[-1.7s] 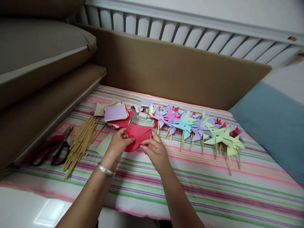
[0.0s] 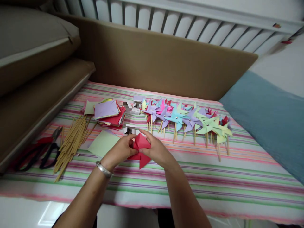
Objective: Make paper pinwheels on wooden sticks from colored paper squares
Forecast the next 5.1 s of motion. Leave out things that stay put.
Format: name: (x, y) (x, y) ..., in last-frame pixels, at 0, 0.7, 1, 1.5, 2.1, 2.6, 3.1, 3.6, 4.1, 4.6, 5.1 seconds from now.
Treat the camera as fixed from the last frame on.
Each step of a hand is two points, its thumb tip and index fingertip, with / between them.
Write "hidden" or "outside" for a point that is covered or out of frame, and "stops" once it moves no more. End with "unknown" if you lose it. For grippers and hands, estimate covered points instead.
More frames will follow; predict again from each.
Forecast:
red paper pinwheel square: (141, 149) (141, 138) (139, 138) (125, 132) (126, 134) (131, 137) (131, 138) (130, 138) (132, 139) (133, 139) (134, 136)
left hand: (139, 151)/(142, 142) (142, 139)/(143, 137) (141, 137)/(140, 137) (125, 130)/(123, 129) (127, 133)/(127, 131) (135, 137)/(134, 135) (135, 138)/(134, 136) (134, 137)/(133, 136) (136, 137)/(136, 134) (136, 136)/(136, 135) (134, 133)/(134, 131)
right hand: (142, 150)/(139, 129) (142, 134)/(146, 125) (140, 135)/(145, 124) (141, 138)/(135, 131) (135, 142)/(132, 143) (136, 139)/(135, 140) (136, 139)/(135, 140) (137, 138)/(136, 141) (136, 137)/(135, 135) (137, 138)/(136, 138) (144, 132)/(150, 123)

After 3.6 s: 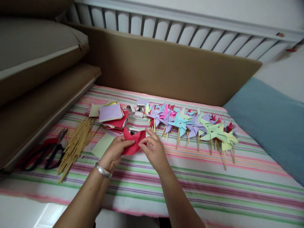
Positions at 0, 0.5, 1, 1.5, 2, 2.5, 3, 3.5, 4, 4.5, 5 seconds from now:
red paper pinwheel square: (134, 142) (136, 143) (137, 143) (138, 140) (143, 141) (147, 139) (145, 140) (144, 140) (143, 142) (145, 141) (142, 141)
left hand: (138, 141)/(137, 140) (140, 141)/(140, 139) (140, 140)/(140, 139) (138, 137)/(137, 135) (143, 140)/(143, 138) (141, 143)/(138, 130) (142, 142)/(141, 142) (141, 141)/(137, 143) (139, 141)/(137, 144) (144, 141)/(142, 138) (142, 141)/(141, 140)
right hand: (141, 143)/(140, 145) (140, 142)/(139, 139) (141, 142)/(140, 143) (148, 136)/(154, 127) (143, 141)/(143, 138) (148, 138)/(149, 135) (143, 141)/(143, 138) (141, 142)/(142, 139) (141, 141)/(141, 139) (145, 139)/(144, 137) (141, 140)/(140, 137)

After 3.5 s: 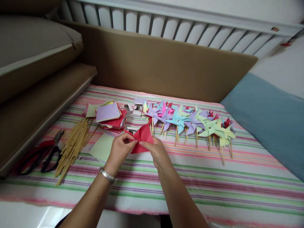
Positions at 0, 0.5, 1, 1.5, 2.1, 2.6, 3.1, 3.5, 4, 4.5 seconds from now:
red paper pinwheel square: (142, 139) (141, 141) (143, 140) (140, 140) (123, 135) (130, 137) (133, 139) (133, 140) stops
left hand: (139, 140)/(135, 142) (137, 141)/(135, 143) (142, 140)/(140, 137) (139, 140)/(139, 139) (124, 134)/(122, 132) (131, 138)/(131, 135) (136, 140)/(136, 137) (137, 141)/(137, 138) stops
right hand: (139, 141)/(140, 138) (138, 140)/(138, 138) (142, 138)/(141, 135) (139, 139)/(138, 136) (138, 143)/(132, 139) (136, 143)/(134, 144) (138, 141)/(137, 142) (138, 141)/(138, 143) (139, 141)/(139, 143) (141, 141)/(142, 137)

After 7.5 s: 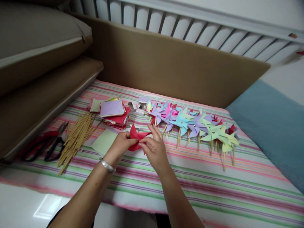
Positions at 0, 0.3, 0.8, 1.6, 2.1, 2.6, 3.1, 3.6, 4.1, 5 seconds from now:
red paper pinwheel square: (138, 139) (138, 141) (139, 141) (141, 142) (143, 138) (146, 141) (109, 122) (104, 119) (109, 122) (116, 126)
left hand: (140, 140)/(140, 139) (142, 141)/(143, 139) (142, 142)/(144, 140) (144, 143)/(144, 141) (144, 139)/(144, 137) (146, 142)/(147, 139) (110, 123)/(109, 120) (103, 123)/(100, 118) (111, 126)/(109, 122) (118, 129)/(116, 126)
right hand: (141, 142)/(139, 144) (142, 141)/(141, 143) (144, 141)/(142, 143) (145, 141)/(145, 141) (148, 137)/(148, 134) (146, 141)/(148, 143) (141, 137)/(138, 136) (127, 128)/(130, 126) (127, 129)/(130, 126) (145, 149)/(145, 150)

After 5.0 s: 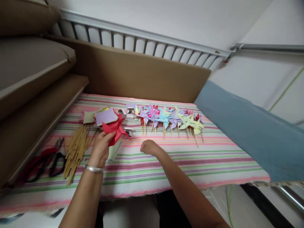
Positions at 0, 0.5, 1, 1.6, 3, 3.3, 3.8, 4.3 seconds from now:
red paper pinwheel square: (115, 130) (118, 130) (126, 133) (138, 134) (135, 136) stops
small metal pin: hidden hidden (141, 132) (140, 136) hidden hidden hidden (137, 137)
left hand: (118, 132)/(115, 130) (120, 132)/(118, 131) (128, 133)/(126, 132) (141, 133)/(140, 131) (138, 137)/(138, 134) stops
right hand: (140, 146)/(141, 146) (142, 151)/(139, 152) (143, 135)/(141, 135) (142, 136)/(140, 136) (138, 137)/(139, 137) stops

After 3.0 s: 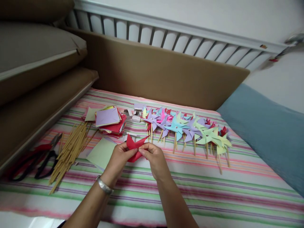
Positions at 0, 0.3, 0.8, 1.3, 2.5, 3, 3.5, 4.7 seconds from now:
red paper pinwheel square: (136, 148) (137, 148) (137, 149) (136, 150) (110, 194) (106, 193) (128, 170) (148, 152)
left hand: (140, 149)/(140, 145) (140, 149)/(139, 145) (139, 149)/(139, 147) (140, 149)/(141, 146) (106, 212)/(112, 204) (101, 204)/(107, 198) (123, 167)/(125, 168) (142, 148)/(143, 148)
right hand: (140, 149)/(141, 149) (139, 149)/(141, 150) (139, 148)/(141, 149) (139, 149)/(142, 148) (85, 142)/(82, 146) (81, 144)/(78, 145) (137, 144)/(137, 139) (146, 146)/(145, 148)

